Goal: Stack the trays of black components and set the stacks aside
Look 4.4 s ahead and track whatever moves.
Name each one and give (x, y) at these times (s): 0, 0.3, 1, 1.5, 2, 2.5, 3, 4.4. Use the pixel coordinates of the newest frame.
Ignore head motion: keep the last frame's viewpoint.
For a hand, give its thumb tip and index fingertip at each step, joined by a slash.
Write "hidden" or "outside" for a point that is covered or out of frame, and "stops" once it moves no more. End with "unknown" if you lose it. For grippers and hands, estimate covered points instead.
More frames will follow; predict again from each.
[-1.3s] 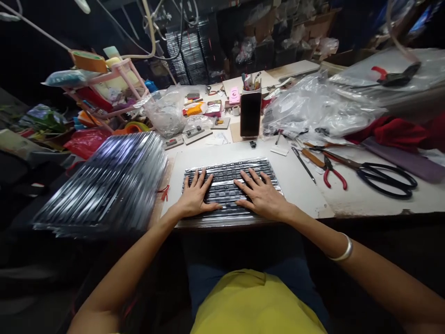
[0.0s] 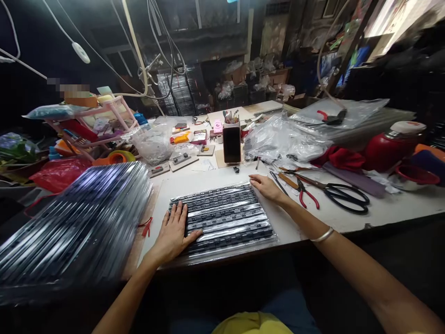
clear ribbed plastic tray lid: (221, 218) (221, 218) (214, 218) (216, 218) (217, 217) (220, 215) (217, 220) (208, 188)
left hand: (199, 229)/(186, 205) (200, 231)/(189, 205) (181, 216)/(180, 203) (182, 232)/(175, 211) (193, 239)/(175, 211) (199, 239)/(178, 210) (169, 241)/(173, 225) (157, 259)/(159, 225)
right hand: (250, 180)/(248, 177) (244, 182)/(246, 181) (225, 212)/(224, 192) (225, 212)/(225, 194) (216, 225)/(221, 197) (216, 225)/(220, 198) (250, 213)/(251, 200) (193, 238)/(194, 239)

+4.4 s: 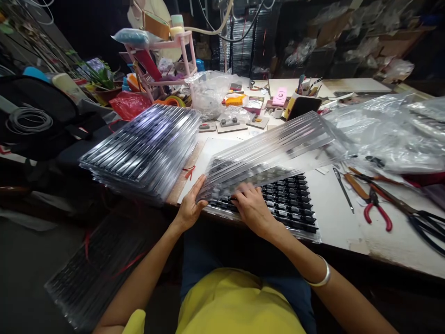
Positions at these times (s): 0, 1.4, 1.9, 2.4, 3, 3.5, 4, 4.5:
clear ribbed plastic tray lid: (268, 158) (260, 191) (256, 190) (257, 192) (262, 190) stops
left hand: (206, 201)/(205, 175) (213, 174)/(212, 164) (219, 171)/(219, 160) (235, 183)/(230, 164) (257, 189)/(245, 174) (256, 188)/(245, 174) (243, 186)/(245, 171) (243, 195)/(237, 182)
right hand: (234, 198)/(233, 199) (322, 187)/(318, 180) (298, 185)/(292, 174) (281, 194)/(286, 175) (283, 195)/(281, 178) (284, 195)/(281, 178) (283, 195)/(280, 178) (293, 191)/(288, 176)

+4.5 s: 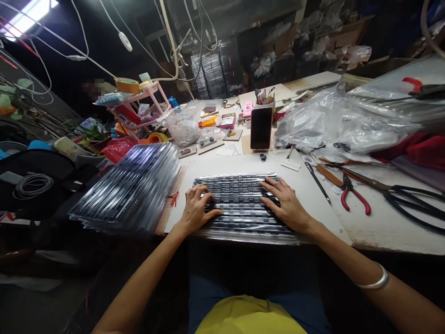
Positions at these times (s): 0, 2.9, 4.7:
tray of black components: (238, 206) outside hidden
clear ribbed plastic tray lid: (238, 203) outside hidden
right hand: (262, 197)/(260, 182) outside (285, 188)/(280, 174)

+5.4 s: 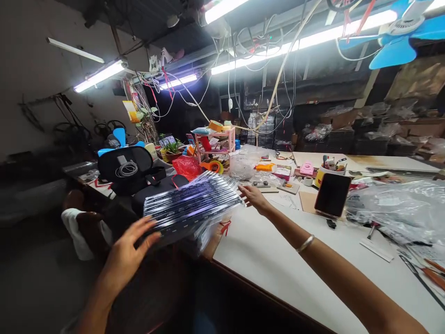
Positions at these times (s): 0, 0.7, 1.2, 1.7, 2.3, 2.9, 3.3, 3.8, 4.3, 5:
tray of black components: (195, 207) (301, 279) (302, 269) (298, 268) stops
clear ribbed plastic tray lid: (195, 202) (299, 274) (299, 266) (299, 249) (202, 196) (198, 196) stops
left hand: (158, 230)/(156, 217) (245, 249)/(248, 248) (238, 249)/(238, 238) (245, 235)/(239, 221) (224, 218)/(216, 201) (266, 260)/(265, 240) (248, 260)/(250, 241) (242, 259)/(240, 236) (248, 286)/(250, 261) (244, 265)/(241, 242)
right hand: (237, 188)/(236, 191) (366, 290)/(357, 287) (385, 323)/(377, 293) (389, 296)/(378, 271) (390, 314)/(377, 292) (279, 279)/(280, 255) (279, 303)/(279, 269) (308, 303)/(308, 277) (280, 309)/(279, 275) (386, 329)/(377, 302)

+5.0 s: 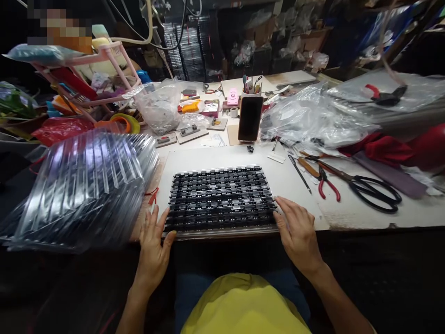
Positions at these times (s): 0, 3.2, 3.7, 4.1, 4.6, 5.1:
tray of black components: (221, 201) (224, 224) (232, 222) (231, 217) (226, 218) (225, 218)
left hand: (172, 228)/(166, 207) (161, 224)/(162, 212) (170, 220)/(167, 204) (171, 217)/(173, 201) (173, 218)/(171, 206) (172, 222)/(170, 211)
right hand: (274, 215)/(271, 199) (283, 193)/(284, 183) unknown

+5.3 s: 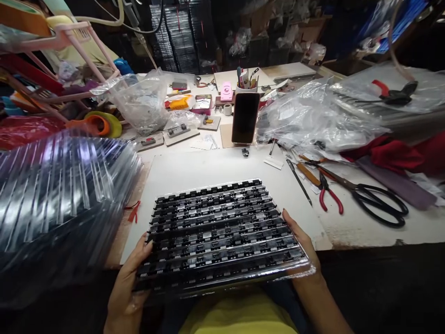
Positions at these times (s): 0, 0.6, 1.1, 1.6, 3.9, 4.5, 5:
tray of black components: (217, 235) (216, 233) (215, 224) (215, 219) (214, 209) (212, 209) (210, 211)
left hand: (153, 244)/(150, 227) (152, 241)/(149, 224) (139, 235)/(154, 217) (150, 241)/(150, 218) (146, 243)/(150, 219) (154, 245)/(151, 221) (148, 245)/(144, 223)
right hand: (276, 210)/(261, 210) (274, 208)/(261, 210) (283, 209)/(274, 203) (273, 214)/(267, 204) (283, 217)/(280, 204) (279, 212)/(268, 200) (282, 212)/(271, 203)

